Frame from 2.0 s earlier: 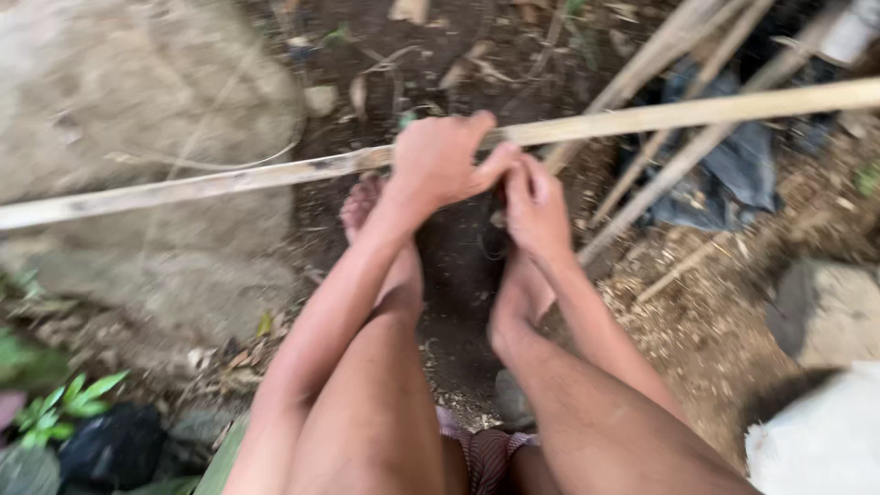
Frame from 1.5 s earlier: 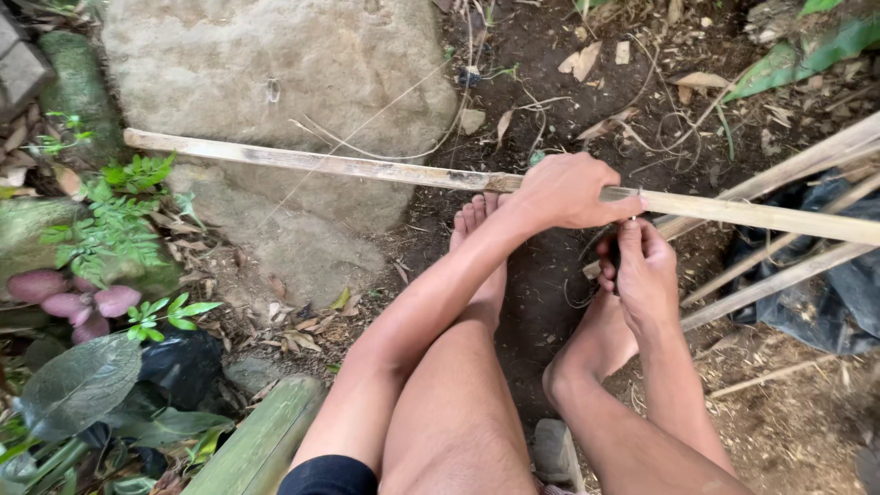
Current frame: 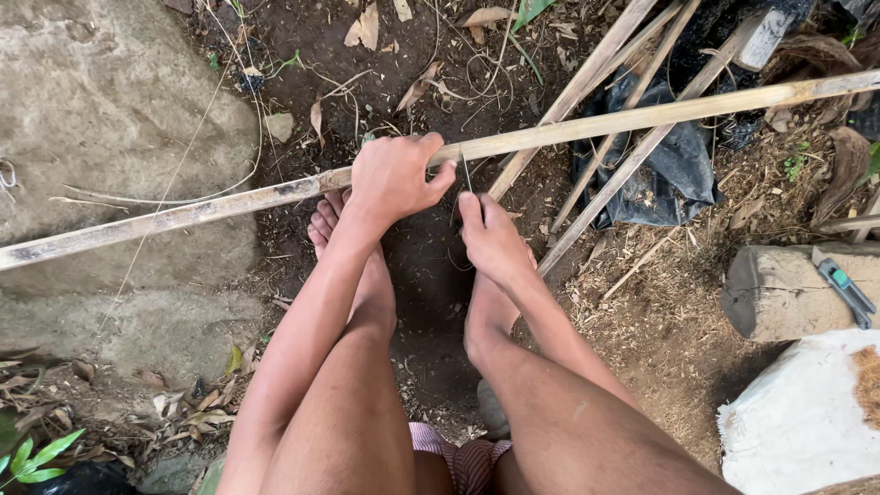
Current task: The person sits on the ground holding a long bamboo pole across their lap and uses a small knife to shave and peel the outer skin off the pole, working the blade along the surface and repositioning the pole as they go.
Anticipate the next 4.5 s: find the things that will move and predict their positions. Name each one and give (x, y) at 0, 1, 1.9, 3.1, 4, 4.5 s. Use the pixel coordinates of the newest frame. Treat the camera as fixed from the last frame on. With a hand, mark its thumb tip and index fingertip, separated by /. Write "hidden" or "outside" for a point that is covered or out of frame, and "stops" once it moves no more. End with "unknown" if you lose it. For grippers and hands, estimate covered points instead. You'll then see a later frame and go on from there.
small black-handled knife: (470, 195) (488, 202) (481, 177) (483, 180) (478, 183) (494, 192)
right hand: (464, 191)/(462, 212) (476, 196)/(473, 157) (478, 180)/(473, 149) (479, 183)/(471, 151) (477, 184)/(471, 159) (488, 198)/(481, 166)

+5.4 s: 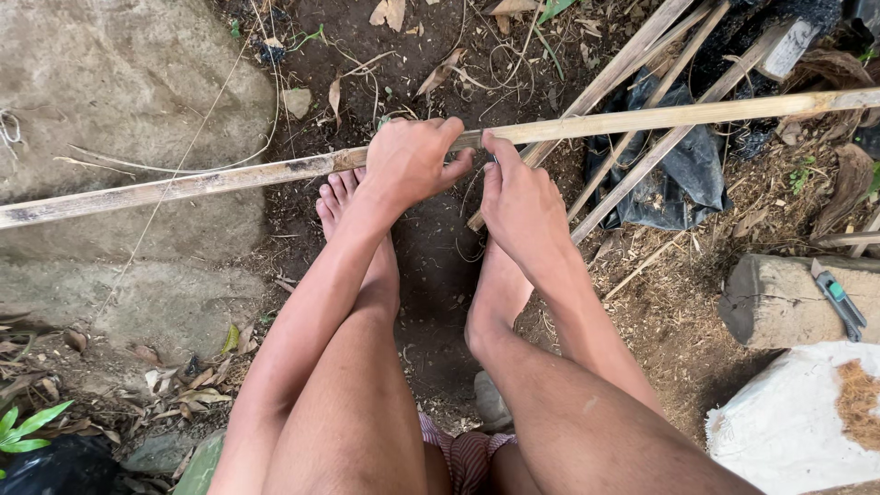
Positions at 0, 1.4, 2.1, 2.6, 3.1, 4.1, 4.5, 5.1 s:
long split bamboo pole: (487, 136) (480, 148) (479, 142) (480, 143) (478, 152) stops
small black-handled knife: (494, 165) (493, 210) (494, 198) (495, 210) (500, 203) (481, 214) stops
left hand: (480, 149)/(452, 135) (467, 158)/(445, 151) (463, 151)/(445, 146) (465, 151)/(444, 147) (466, 165)/(446, 152) (466, 167)/(449, 162) stops
right hand: (492, 164)/(487, 134) (484, 207)/(489, 167) (480, 182)/(480, 149) (501, 201)/(493, 171) (497, 181)/(480, 181) (475, 161)/(457, 162) (476, 166)/(460, 163) (474, 164)/(471, 161)

